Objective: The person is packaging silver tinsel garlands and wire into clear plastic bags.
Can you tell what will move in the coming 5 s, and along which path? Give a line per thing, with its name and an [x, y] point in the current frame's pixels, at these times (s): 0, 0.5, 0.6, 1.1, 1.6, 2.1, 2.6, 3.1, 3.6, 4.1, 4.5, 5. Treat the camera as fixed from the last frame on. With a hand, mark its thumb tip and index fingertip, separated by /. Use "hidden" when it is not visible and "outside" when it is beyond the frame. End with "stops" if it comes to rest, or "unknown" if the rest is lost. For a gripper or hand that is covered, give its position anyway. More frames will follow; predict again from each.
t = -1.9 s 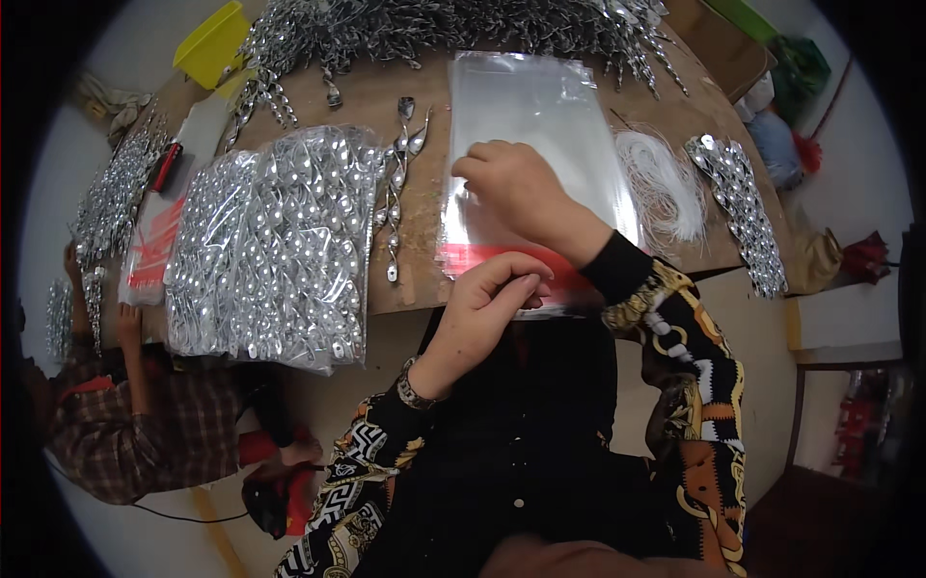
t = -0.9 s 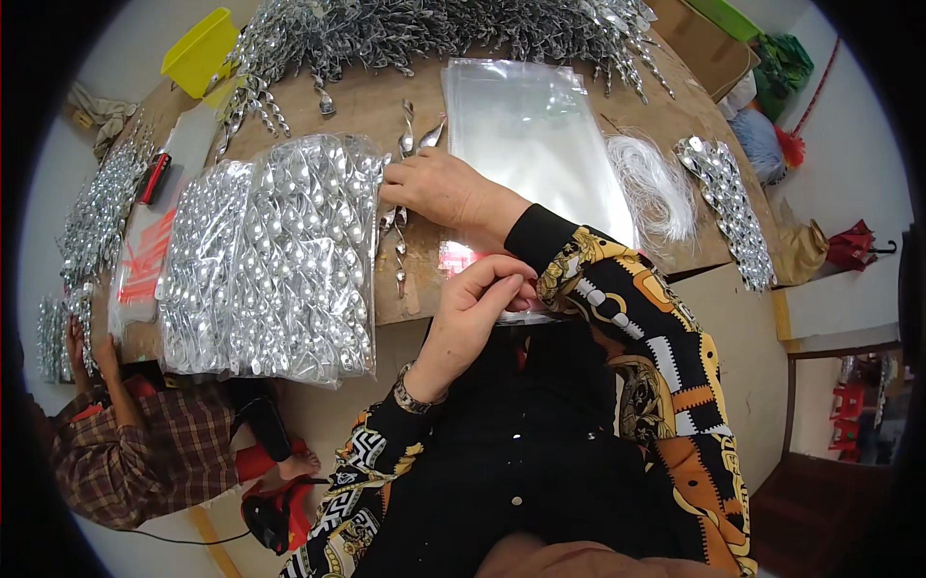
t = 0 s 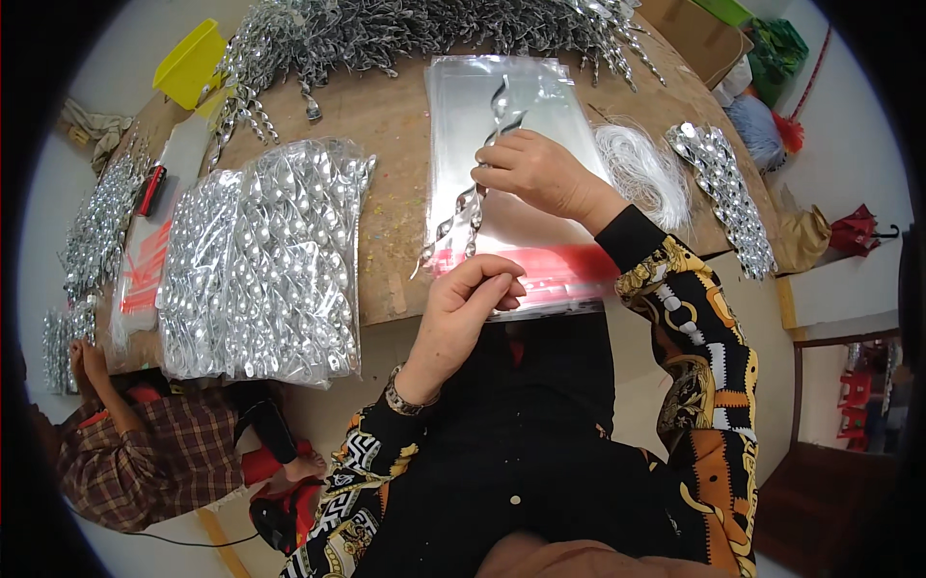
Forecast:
silver spiral rod: [483, 173] [529, 177] [545, 178] [578, 217] [581, 263] [570, 295] [544, 282] [544, 273] [562, 262] stops
silver spiral rod: [463, 202] [509, 209] [520, 208] [544, 208] [532, 207] [507, 186] [506, 194] stops
left hand: [503, 278]/[519, 272] [490, 278]/[507, 265] [487, 282]/[505, 270] [522, 264]/[531, 242] [510, 236]/[522, 213] [510, 206]/[507, 176] [544, 212]/[555, 201] [550, 244]/[558, 230] [567, 273]/[572, 268] [564, 270]/[571, 267] [565, 264]/[571, 264] [567, 263]/[570, 264]
right hand: [497, 183]/[489, 176] [540, 183]/[525, 171] [563, 176]/[551, 163] [591, 206]/[582, 193] [584, 263]/[581, 247] [571, 287]/[569, 278] [540, 341]/[534, 337] [668, 196]/[668, 193] [646, 180]/[653, 179] [667, 179]/[670, 179] [671, 172]/[668, 177] [685, 167]/[681, 165]

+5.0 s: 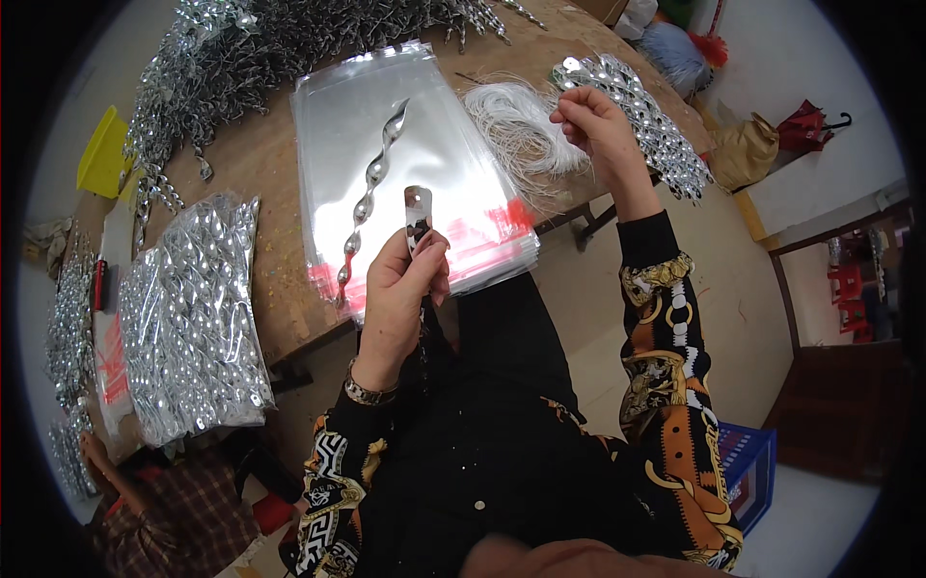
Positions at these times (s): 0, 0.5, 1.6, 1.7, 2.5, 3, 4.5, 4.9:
silver spiral rod: [420, 241] [427, 233] [443, 257] [444, 258] [451, 266] [443, 286] [483, 269] [495, 272]
thin white string: [551, 120] [533, 167] [478, 267] [479, 267] [505, 259] [498, 267] stops
left hand: [438, 245]/[444, 245] [469, 231]/[473, 207] [473, 260]/[479, 270] [475, 262]/[479, 272] [470, 264]/[484, 270] [405, 262]/[486, 263] [482, 283]/[507, 268] [499, 292]/[513, 281]
right hand: [565, 103]/[561, 102] [554, 149]/[549, 139] [492, 284]/[486, 254] [493, 283]/[488, 254] [523, 258]/[526, 259] [515, 268]/[517, 265] stops

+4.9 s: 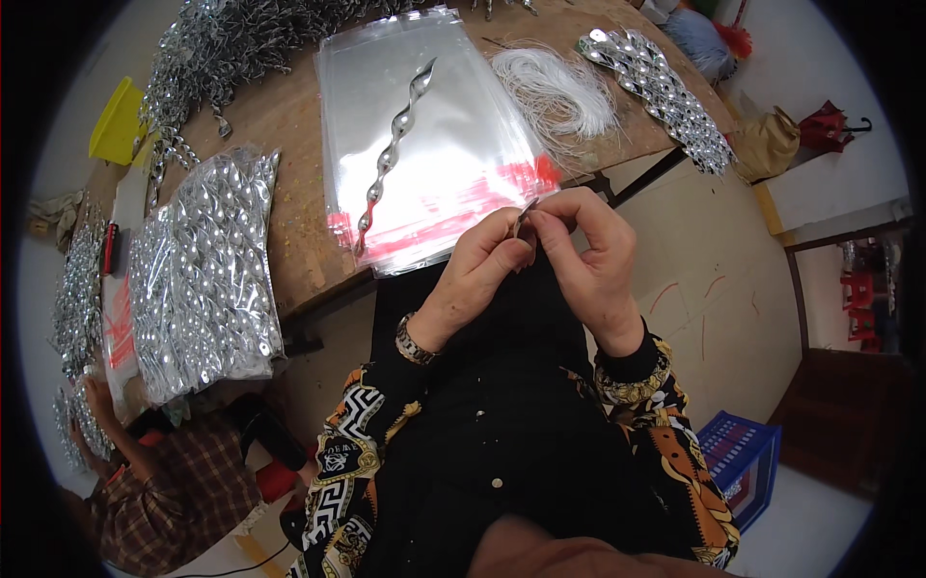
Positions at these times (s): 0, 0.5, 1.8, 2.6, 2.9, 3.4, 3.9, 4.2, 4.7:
silver spiral rod: [521, 223] [533, 244] [527, 255] [482, 248] [465, 260] [462, 261] hidden hidden hidden
thin white string: [530, 212] [543, 234] [533, 243] [482, 241] [475, 258] [477, 259] [483, 242] [495, 235] [502, 242]
left hand: [525, 242]/[538, 234] [534, 266]/[546, 255] [518, 243]/[525, 242] [431, 201]/[437, 209] [367, 183]/[386, 182] [408, 190]/[421, 194] [449, 203]/[454, 201] [466, 214]/[469, 208] [485, 231]/[487, 222]
right hand: [543, 218]/[541, 216] [556, 233]/[554, 218] [544, 245]/[544, 241] [548, 235]/[540, 223] [576, 268]/[563, 266] [551, 250]/[542, 244] [541, 223]/[528, 213] [522, 227]/[520, 225] [516, 235]/[512, 231]

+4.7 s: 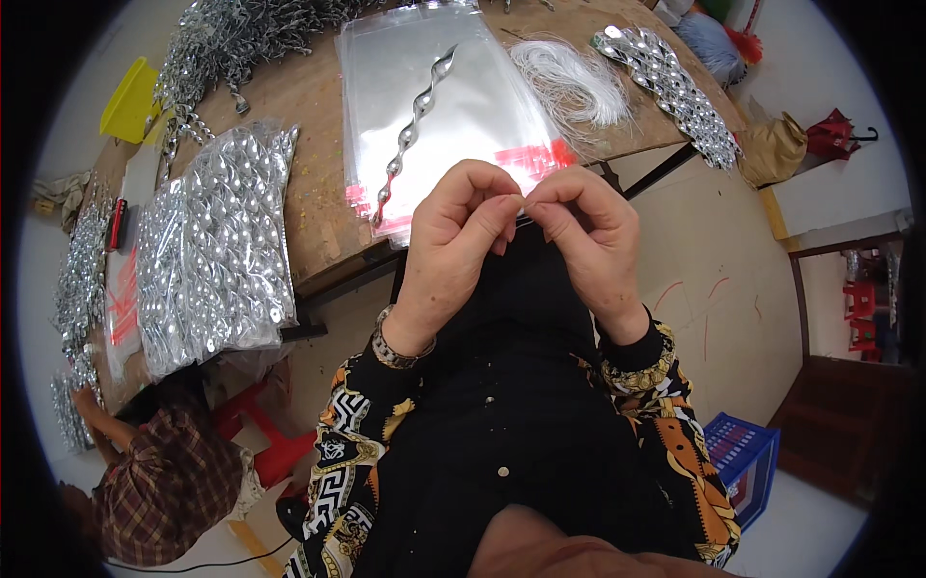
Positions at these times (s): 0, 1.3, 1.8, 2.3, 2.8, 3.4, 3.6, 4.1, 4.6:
thin white string: [524, 211] [509, 234] [519, 218] [540, 205] [543, 182] [525, 194] [526, 207] [528, 212] [538, 208]
left hand: [508, 198]/[510, 191] [506, 196]/[516, 195] [509, 208]/[513, 202] [529, 214]/[531, 201] [509, 195]/[517, 192] [517, 192]/[527, 189] [523, 196]/[532, 194] [522, 196]/[535, 201] [524, 206]/[536, 213]
right hand: [536, 206]/[534, 202] [520, 216]/[516, 178] [541, 206]/[526, 158] [557, 198]/[559, 187] [580, 171]/[574, 181] [550, 210]/[547, 206] [548, 217]/[542, 212] [544, 216]/[546, 210] [558, 203]/[556, 202]

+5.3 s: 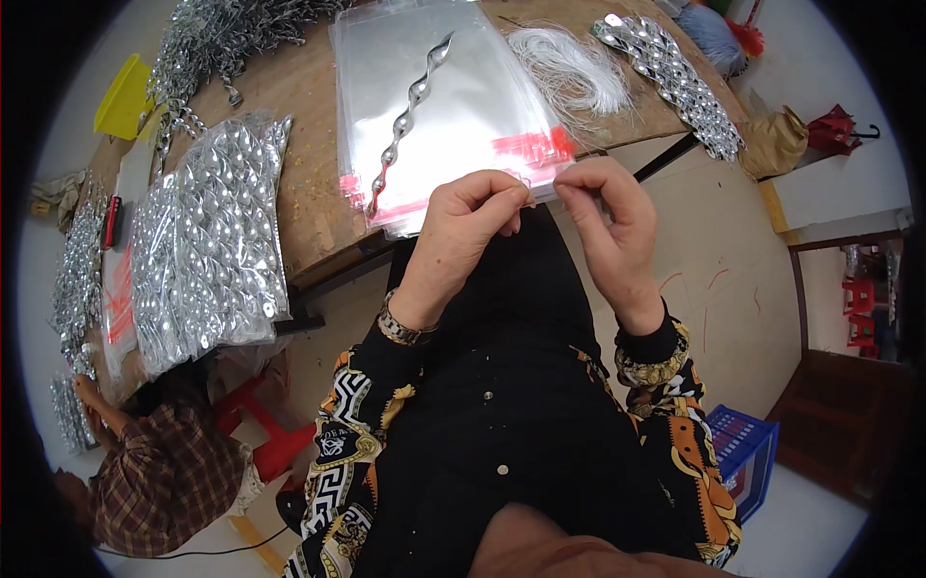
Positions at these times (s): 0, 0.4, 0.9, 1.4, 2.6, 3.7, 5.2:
right hand: [564, 191]/[560, 182] [551, 195]/[547, 188] [550, 193]/[549, 188] [548, 196]/[549, 189] [543, 194]/[538, 190] [544, 194]/[539, 189] [561, 183]/[556, 182]

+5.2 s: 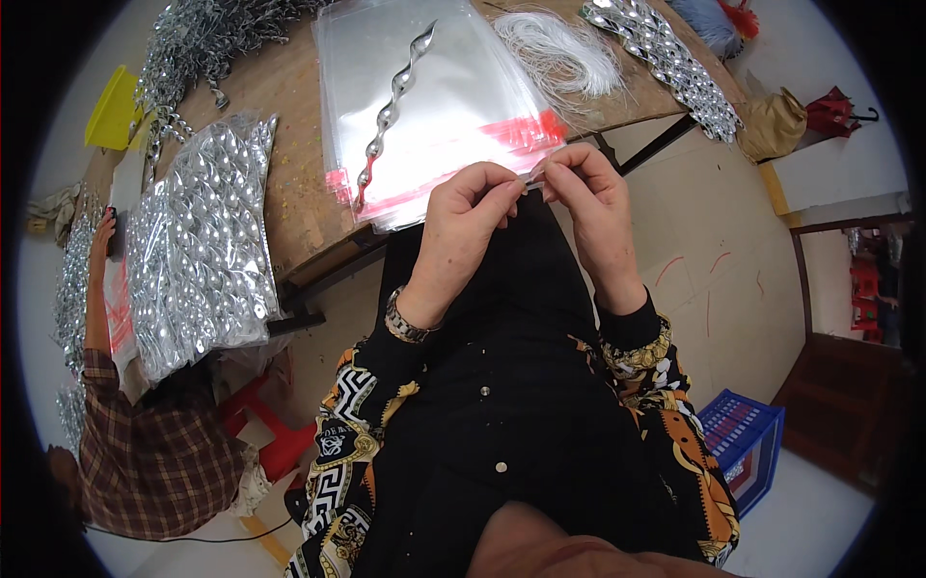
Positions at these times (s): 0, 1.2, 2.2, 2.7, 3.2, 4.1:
thin white string: [534, 178] [572, 175] [574, 165] [569, 163] [579, 163] [573, 155]
left hand: [516, 187]/[523, 187] [540, 195]/[546, 200] [547, 195]/[553, 204] [556, 173]/[569, 174] [540, 190]/[552, 193] [526, 187]/[539, 194]
right hand: [551, 169]/[546, 167] [612, 134]/[609, 141] [609, 115]/[610, 118] [585, 135]/[590, 134] [628, 110]/[628, 115] [619, 123]/[612, 130]

